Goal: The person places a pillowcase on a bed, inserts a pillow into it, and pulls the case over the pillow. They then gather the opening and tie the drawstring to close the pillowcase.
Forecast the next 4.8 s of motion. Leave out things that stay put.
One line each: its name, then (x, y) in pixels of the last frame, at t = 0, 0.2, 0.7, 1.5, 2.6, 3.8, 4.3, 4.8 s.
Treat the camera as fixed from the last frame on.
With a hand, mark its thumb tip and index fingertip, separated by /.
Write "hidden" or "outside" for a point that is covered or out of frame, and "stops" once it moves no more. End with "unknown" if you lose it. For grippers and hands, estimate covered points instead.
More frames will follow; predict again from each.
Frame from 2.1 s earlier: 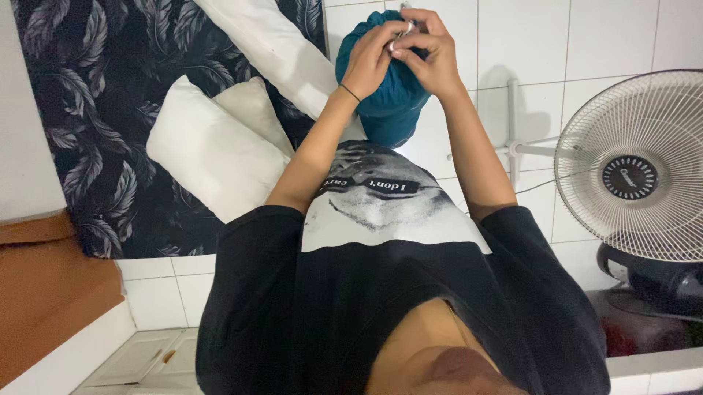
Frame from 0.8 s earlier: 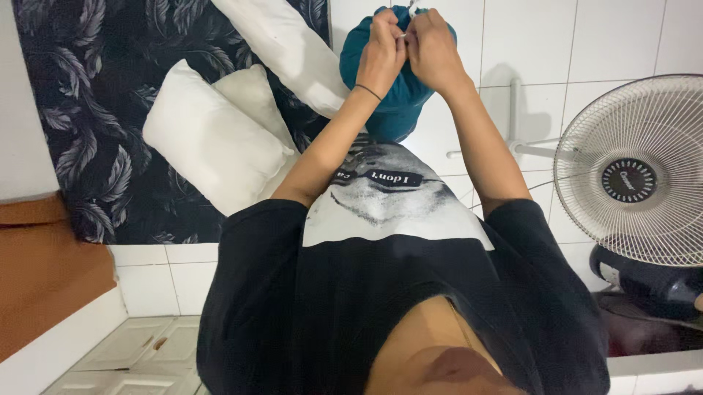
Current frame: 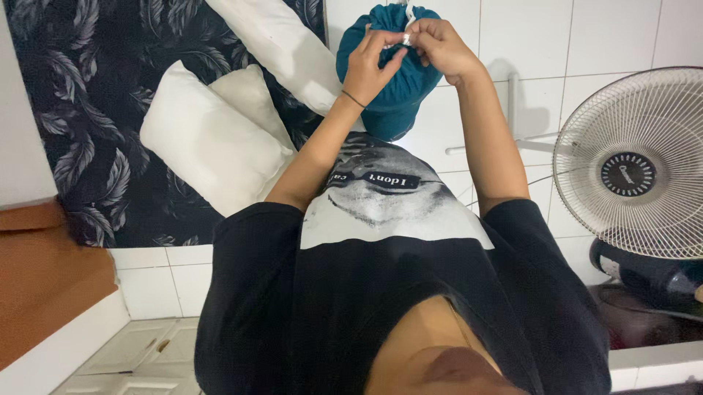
teal bolster pillow with drawstring cover: (393, 82) (393, 83) (394, 75) (358, 73) (147, 109) outside outside (101, 184)
left hand: (401, 52)/(396, 43) (399, 46)/(394, 44) (374, 43)/(370, 40) (327, 61)/(289, 48) (161, 177)/(109, 171) outside outside (77, 202)/(83, 203)
right hand: (411, 37)/(408, 43) (412, 37)/(407, 43) (432, 28)/(430, 17) (377, 73)/(378, 58) unknown

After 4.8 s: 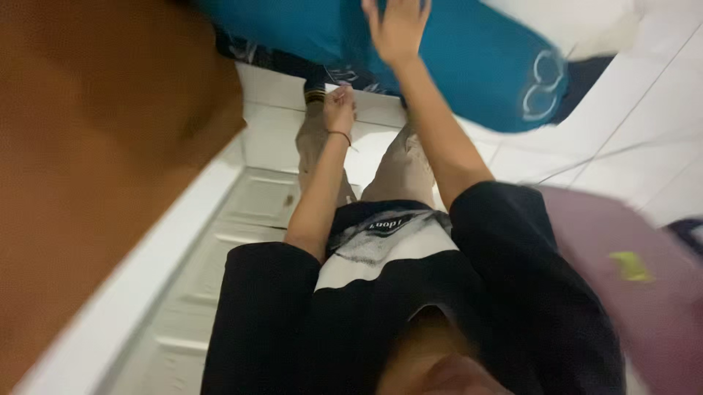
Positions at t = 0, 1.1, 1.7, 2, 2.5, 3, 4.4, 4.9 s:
teal bolster pillow with drawstring cover: (406, 49) (410, 97) (371, 135) (342, 119) (314, 87) (300, 83) (257, 82) (286, 79)
left hand: (344, 82)/(343, 84) (353, 103)/(329, 91) (313, 102)/(319, 106) (251, 40)/(250, 35) (312, 120)/(290, 125) (319, 148)/(296, 133) (287, 121)/(278, 114) (287, 114)/(282, 120)
right hand: (368, 3)/outside (475, 134)/(488, 124) (443, 169)/(442, 176) (389, 152)/(391, 149) (338, 108)/(360, 89) (322, 124)/(341, 105) (267, 67)/(273, 70) (309, 82)/(327, 68)

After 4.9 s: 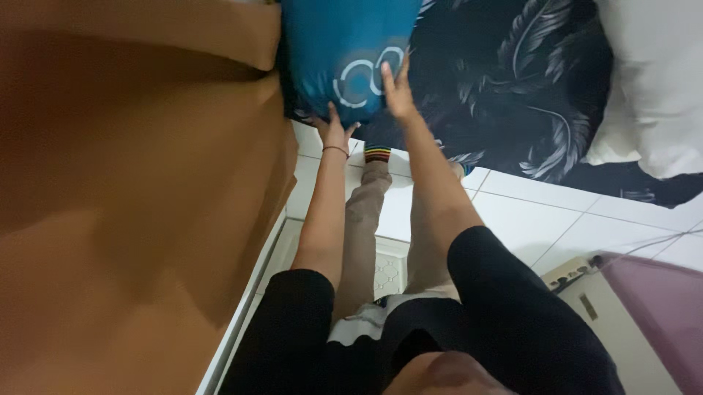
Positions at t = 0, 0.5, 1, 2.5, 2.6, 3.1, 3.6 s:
teal bolster pillow with drawstring cover: (349, 49) outside outside outside outside outside hidden
left hand: (331, 103)/(315, 108) (405, 152)/(403, 154) (667, 286)/(649, 267) outside outside unknown
right hand: (382, 62)/(408, 46) (426, 180)/(429, 173) (667, 323)/(643, 303) outside outside unknown

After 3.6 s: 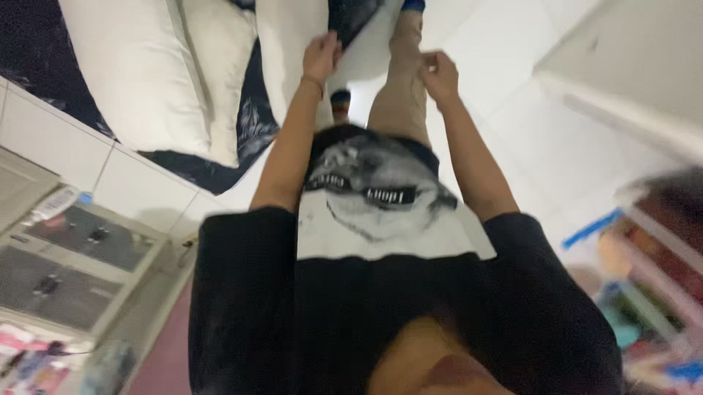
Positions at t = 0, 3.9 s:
left hand: (333, 35)/(334, 30) outside
right hand: (421, 71)/(423, 63) outside

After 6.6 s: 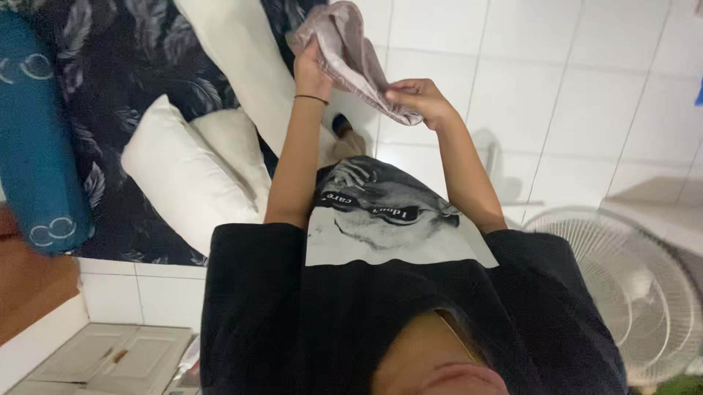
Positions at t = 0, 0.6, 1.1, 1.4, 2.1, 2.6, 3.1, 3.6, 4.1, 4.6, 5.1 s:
brown patterned pillowcase with pale lining: (351, 60) (407, 184) (396, 206) (395, 208) (399, 205) (390, 194) (389, 196) (389, 200) (390, 197) (385, 198) (391, 201)
left hand: (316, 38)/(324, 26) (397, 176)/(393, 157) (385, 187)/(392, 166) (379, 182)/(375, 172) (383, 207)/(382, 187) (382, 182)/(385, 170) (367, 170)/(372, 166) (376, 198)/(374, 182) (379, 186)/(385, 176) (365, 166)/(366, 163) (373, 201)/(366, 177)
right hand: (393, 88)/(390, 86) (441, 181)/(431, 171) (427, 208)/(427, 189) (427, 208)/(418, 195) (430, 196)/(419, 186) (405, 193)/(409, 186) (404, 210)/(407, 195) (419, 201)/(408, 188) (408, 197)/(413, 188) (400, 212)/(397, 193) (413, 200)/(406, 190)

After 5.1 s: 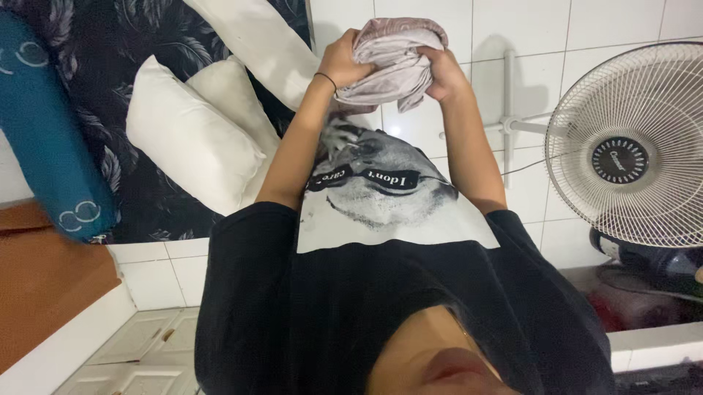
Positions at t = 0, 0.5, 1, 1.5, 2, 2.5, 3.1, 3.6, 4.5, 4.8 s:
brown patterned pillowcase with pale lining: (393, 60) (383, 58) (388, 47) (382, 54) (388, 59) (392, 61) (386, 59) (384, 63) (380, 49) (382, 49)
left hand: (372, 64)/(361, 37) (381, 40)/(375, 12) (324, 39)/(320, 22) (332, 14)/(345, 15) (351, 57)/(350, 53) (370, 65)/(359, 42) (355, 50)/(358, 36) (354, 36)/(355, 34) (362, 42)/(353, 31) (361, 65)/(346, 46)
right hand: (418, 47)/(409, 43) (389, 54)/(409, 11) (437, 27)/(426, 14) (417, 51)/(421, 41) (430, 39)/(418, 31) (423, 53)/(419, 45) (417, 55)/(417, 41) (393, 74)/(410, 54) (396, 59)/(395, 47) (407, 42)/(397, 36)

